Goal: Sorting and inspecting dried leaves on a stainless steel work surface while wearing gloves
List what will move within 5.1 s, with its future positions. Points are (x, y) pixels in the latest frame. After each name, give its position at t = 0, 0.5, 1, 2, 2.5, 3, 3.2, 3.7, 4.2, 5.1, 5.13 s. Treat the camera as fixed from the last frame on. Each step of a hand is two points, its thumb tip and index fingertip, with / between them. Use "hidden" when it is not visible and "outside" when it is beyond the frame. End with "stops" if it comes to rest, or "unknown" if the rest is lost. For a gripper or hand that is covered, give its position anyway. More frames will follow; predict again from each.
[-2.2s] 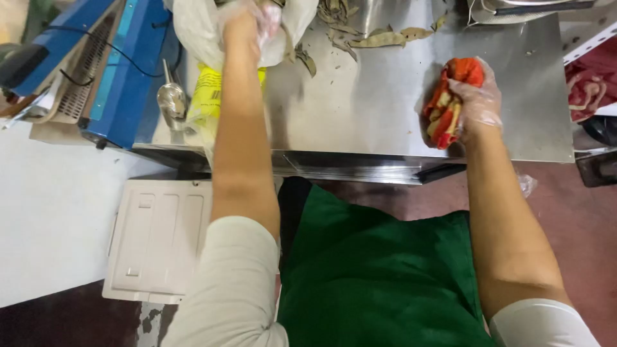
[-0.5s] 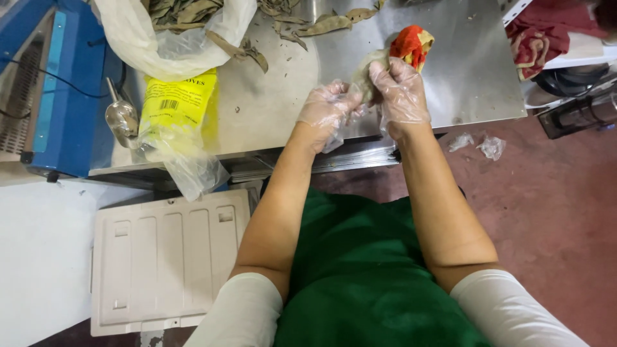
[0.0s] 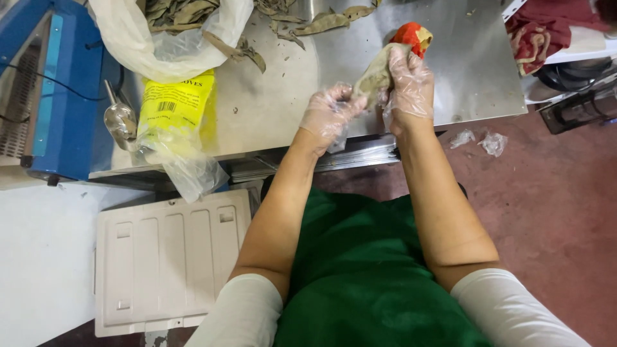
broad dried leaf: (377, 73) (376, 67) (371, 78) (362, 89) (365, 88) (363, 91) (363, 90) (358, 93) (358, 98) (369, 99) (367, 99)
left hand: (367, 102)/(366, 99) (361, 97)/(356, 99) (348, 82)/(342, 95) (360, 102)/(356, 97) (356, 104)/(350, 102) (356, 102)/(352, 96) (352, 100)/(348, 96) (338, 90)/(327, 101) (345, 83)/(336, 104) (344, 111)/(333, 107) (341, 107)/(333, 105)
right hand: (394, 49)/(389, 56) (369, 71)/(376, 65) (337, 98)/(344, 103) (369, 72)/(375, 83) (365, 92)/(369, 71) (386, 61)/(376, 75) (388, 60)/(377, 81) (367, 83)/(377, 83) (369, 79)/(374, 95) (389, 59)/(380, 89) (389, 61)/(379, 89)

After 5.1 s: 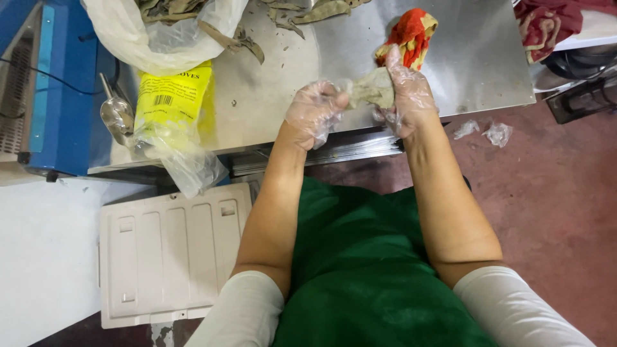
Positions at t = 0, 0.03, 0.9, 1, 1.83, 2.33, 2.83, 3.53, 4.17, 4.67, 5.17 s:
orange and yellow cloth: (412, 37) (412, 37) (411, 42) (413, 40) (392, 58) (397, 56) (399, 61) (410, 65) (421, 66) (419, 64) (435, 61)
broad dried leaf: (371, 90) (369, 89) (343, 71) (343, 70) (349, 71) (343, 66) (345, 70) (335, 76) (341, 74) (338, 73) (345, 66)
left hand: (345, 102)/(334, 98) (342, 98)/(334, 96) (319, 72)/(315, 90) (319, 72)/(315, 92) (328, 87)/(339, 85) (321, 99)/(344, 80) (324, 105)/(346, 79) (328, 105)/(341, 87) (325, 115)/(345, 80) stops
right hand: (392, 46)/(383, 79) (392, 48)/(382, 78) (379, 63)/outside (401, 56)/(419, 7) (362, 45)/(362, 28) (381, 74)/(364, 51) (377, 71)/(363, 74) (350, 69)/(334, 63) (370, 75)/(352, 65) (356, 65)/(345, 53) (378, 80)/(369, 59)

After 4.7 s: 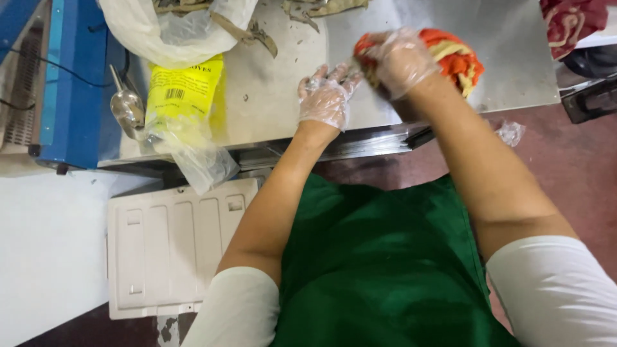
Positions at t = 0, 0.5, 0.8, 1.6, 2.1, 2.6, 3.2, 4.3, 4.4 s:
orange and yellow cloth: (440, 60) (455, 57) (465, 58) (466, 55) (449, 65) (446, 81) (451, 78) (452, 70) (454, 67)
broad dried leaf: (354, 67) (361, 61) (369, 63) (350, 52) (342, 59) (352, 62) (364, 74) (358, 70) (362, 67)
left hand: (333, 110)/(359, 74) (336, 113)/(358, 73) (354, 73)/(351, 77) (356, 37)/(357, 21) (341, 53)/(337, 19) (344, 48)/(340, 41) (355, 74)/(354, 76) (355, 77)/(361, 78) (352, 80)/(360, 75)
right hand: (373, 60)/(362, 47) (394, 76)/(386, 54) (403, 69)/(392, 52) (428, 48)/(419, 27) (422, 74)/(398, 53) (391, 113)/(362, 102) (408, 89)/(385, 70) (385, 69)/(372, 62) (388, 65)/(381, 55)

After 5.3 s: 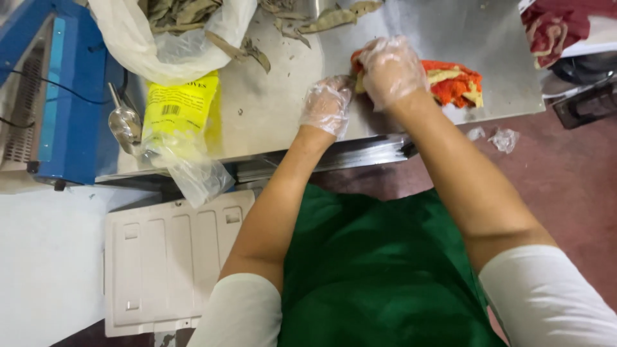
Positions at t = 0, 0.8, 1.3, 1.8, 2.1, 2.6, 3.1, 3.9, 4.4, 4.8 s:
orange and yellow cloth: (440, 81) (424, 80) (415, 80) (415, 83) (431, 73) (442, 81) (439, 79) stops
broad dried leaf: (351, 82) hidden hidden hidden (346, 80) (345, 80) (323, 51) (350, 78) (350, 80) (352, 84)
left hand: (348, 93)/(352, 85) (332, 108)/(336, 91) (333, 120)/(333, 97) (332, 119)/(333, 100) (331, 118)/(339, 97) (331, 85)/(317, 72) (307, 50)/(308, 40) (337, 55)/(332, 68) (334, 57)/(337, 60) (340, 58)/(337, 70)
right hand: (371, 82)/(369, 71) (345, 92)/(339, 83) (336, 85)/(336, 86) (336, 79)/(332, 77) (372, 84)/(369, 57) (375, 89)/(372, 68) (401, 67)/(392, 48) (365, 72)/(361, 77) (373, 88)/(373, 56) (363, 100)/(370, 62)

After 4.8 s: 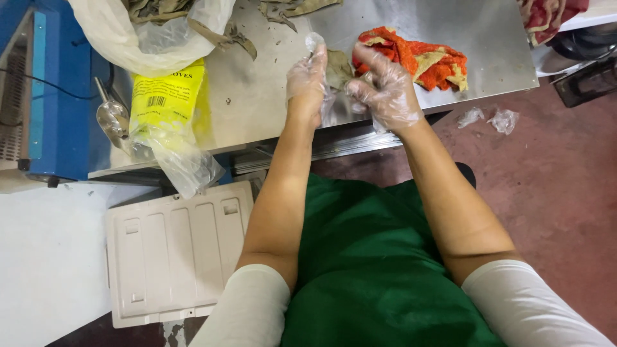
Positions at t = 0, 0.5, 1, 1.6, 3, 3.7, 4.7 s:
orange and yellow cloth: (421, 60) (421, 60) (421, 60) (421, 60) (430, 60) (401, 68) (427, 57)
broad dried leaf: (337, 70) (350, 51) (359, 55) (360, 56) (353, 75) (337, 83) (349, 62)
left hand: (323, 44)/(323, 57) (358, 65)/(352, 72) (354, 76)/(350, 75) (349, 70)/(350, 67) (320, 108)/(331, 86) (321, 107)/(332, 95) (348, 65)/(339, 55)
right hand: (349, 87)/(355, 47) (360, 68)/(370, 82) (365, 63)/(373, 79) (366, 62)/(363, 70) (385, 46)/(372, 38) (367, 72)/(351, 75) (382, 51)/(363, 43)

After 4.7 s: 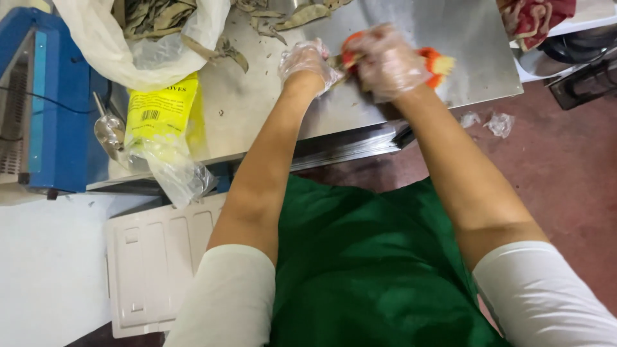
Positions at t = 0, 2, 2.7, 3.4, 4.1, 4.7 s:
narrow curled dried leaf: hidden hidden (279, 54) (322, 57) (333, 85) (339, 92)
right hand: (367, 58)/(349, 51) (371, 71)/(368, 55) (324, 67)/(340, 31) (342, 77)/(340, 67) (336, 87)/(346, 85) (334, 74)/(350, 76)

